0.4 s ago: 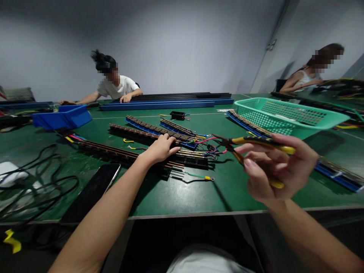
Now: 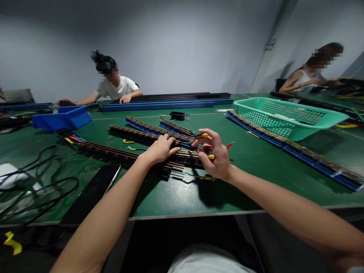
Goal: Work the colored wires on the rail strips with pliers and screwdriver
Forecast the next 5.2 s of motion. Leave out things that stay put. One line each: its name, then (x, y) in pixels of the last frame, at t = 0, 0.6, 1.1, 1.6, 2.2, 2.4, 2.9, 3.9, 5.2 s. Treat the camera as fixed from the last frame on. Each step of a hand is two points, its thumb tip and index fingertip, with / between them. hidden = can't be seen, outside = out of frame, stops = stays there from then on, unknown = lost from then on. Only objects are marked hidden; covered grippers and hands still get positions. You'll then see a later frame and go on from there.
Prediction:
yellow-handled needle-nose pliers: (200, 144) (197, 146) (188, 154) (202, 142) (220, 134) (212, 136) (197, 151) (216, 131) (210, 134)
right hand: (199, 151)/(199, 131) (196, 152)/(193, 136) (196, 165)/(181, 162) (202, 148)/(202, 135) (220, 138)/(224, 121) (212, 143)/(211, 128) (205, 161)/(189, 157) (214, 133)/(219, 121) (210, 140)/(208, 126)

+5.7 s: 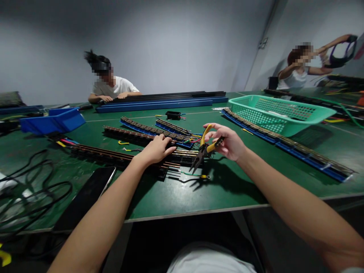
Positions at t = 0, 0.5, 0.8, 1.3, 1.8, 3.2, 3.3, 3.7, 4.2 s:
yellow-handled needle-nose pliers: (205, 148) (202, 150) (202, 151) (201, 156) (201, 154) (201, 151) (206, 144) (207, 132) (198, 143)
right hand: (214, 136)/(206, 127) (210, 139)/(203, 130) (210, 140)/(202, 131) (204, 144)/(199, 136) (203, 143)/(201, 135) (208, 138)/(204, 129) (217, 133)/(211, 123) (208, 132)/(214, 120) (194, 152)/(192, 137)

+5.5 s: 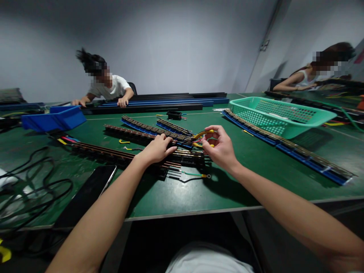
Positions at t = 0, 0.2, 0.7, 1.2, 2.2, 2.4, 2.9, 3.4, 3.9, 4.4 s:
yellow-handled needle-nose pliers: (202, 139) (205, 137) (240, 151) (239, 157) (231, 155) (231, 155) (231, 157) (225, 162) (229, 160) (229, 160)
right hand: (202, 141)/(205, 131) (209, 140)/(210, 126) (252, 155)/(269, 139) (250, 158)/(260, 142) (234, 162)/(240, 146) (231, 164)/(236, 148) (232, 165)/(235, 149) (228, 169)/(218, 166) (231, 165)/(226, 160) (231, 165)/(228, 160)

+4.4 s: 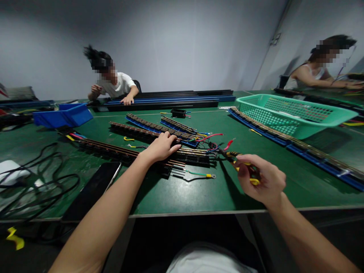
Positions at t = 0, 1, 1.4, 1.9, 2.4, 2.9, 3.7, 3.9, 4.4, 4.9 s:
yellow-handled needle-nose pliers: (238, 161) (238, 161) (238, 161) (238, 161) (239, 160) (241, 155) (241, 143) (209, 132) (206, 141) (191, 153)
right hand: (239, 166)/(236, 160) (239, 167)/(236, 161) (239, 168)/(236, 161) (239, 168)/(236, 162) (240, 166)/(237, 157) (253, 156)/(256, 146) (249, 149)/(269, 127) (216, 137)/(218, 119) (208, 145)/(204, 135) (195, 164)/(187, 165)

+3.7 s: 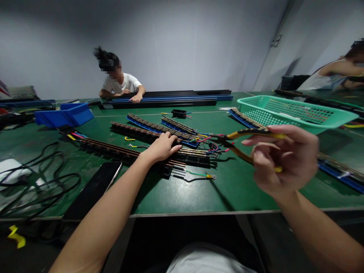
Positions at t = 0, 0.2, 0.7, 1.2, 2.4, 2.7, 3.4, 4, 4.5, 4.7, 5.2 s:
yellow-handled needle-nose pliers: (241, 144) (210, 133) (206, 142) (191, 153) (216, 138) (202, 150) (220, 131) (219, 130) (203, 140) (213, 138) (213, 147)
right hand: (249, 150)/(269, 128) (217, 138)/(219, 120) (209, 145)/(205, 136) (195, 165)/(188, 166) (221, 140)/(214, 133) (204, 159)/(195, 160) (225, 131)/(228, 118) (222, 129)/(225, 120) (206, 148)/(196, 146) (214, 138)/(208, 132) (223, 132)/(220, 124)

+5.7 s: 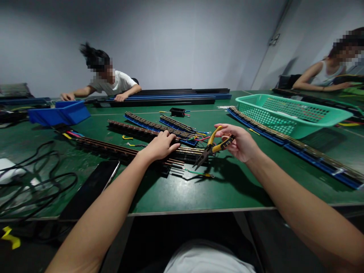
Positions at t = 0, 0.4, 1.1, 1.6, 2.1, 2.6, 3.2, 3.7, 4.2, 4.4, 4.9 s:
yellow-handled needle-nose pliers: (210, 146) (203, 155) (202, 157) (201, 156) (199, 162) (203, 162) (249, 155) (198, 183) (186, 193) (189, 195) (193, 191)
right hand: (219, 134)/(215, 127) (207, 135)/(206, 135) (205, 134)/(210, 139) (205, 149)/(203, 134) (203, 153)/(198, 135) (213, 143)/(208, 145) (270, 136)/(279, 133) (221, 157)/(223, 159) (201, 195)/(194, 188) (204, 208)/(192, 194) (205, 205)/(202, 187)

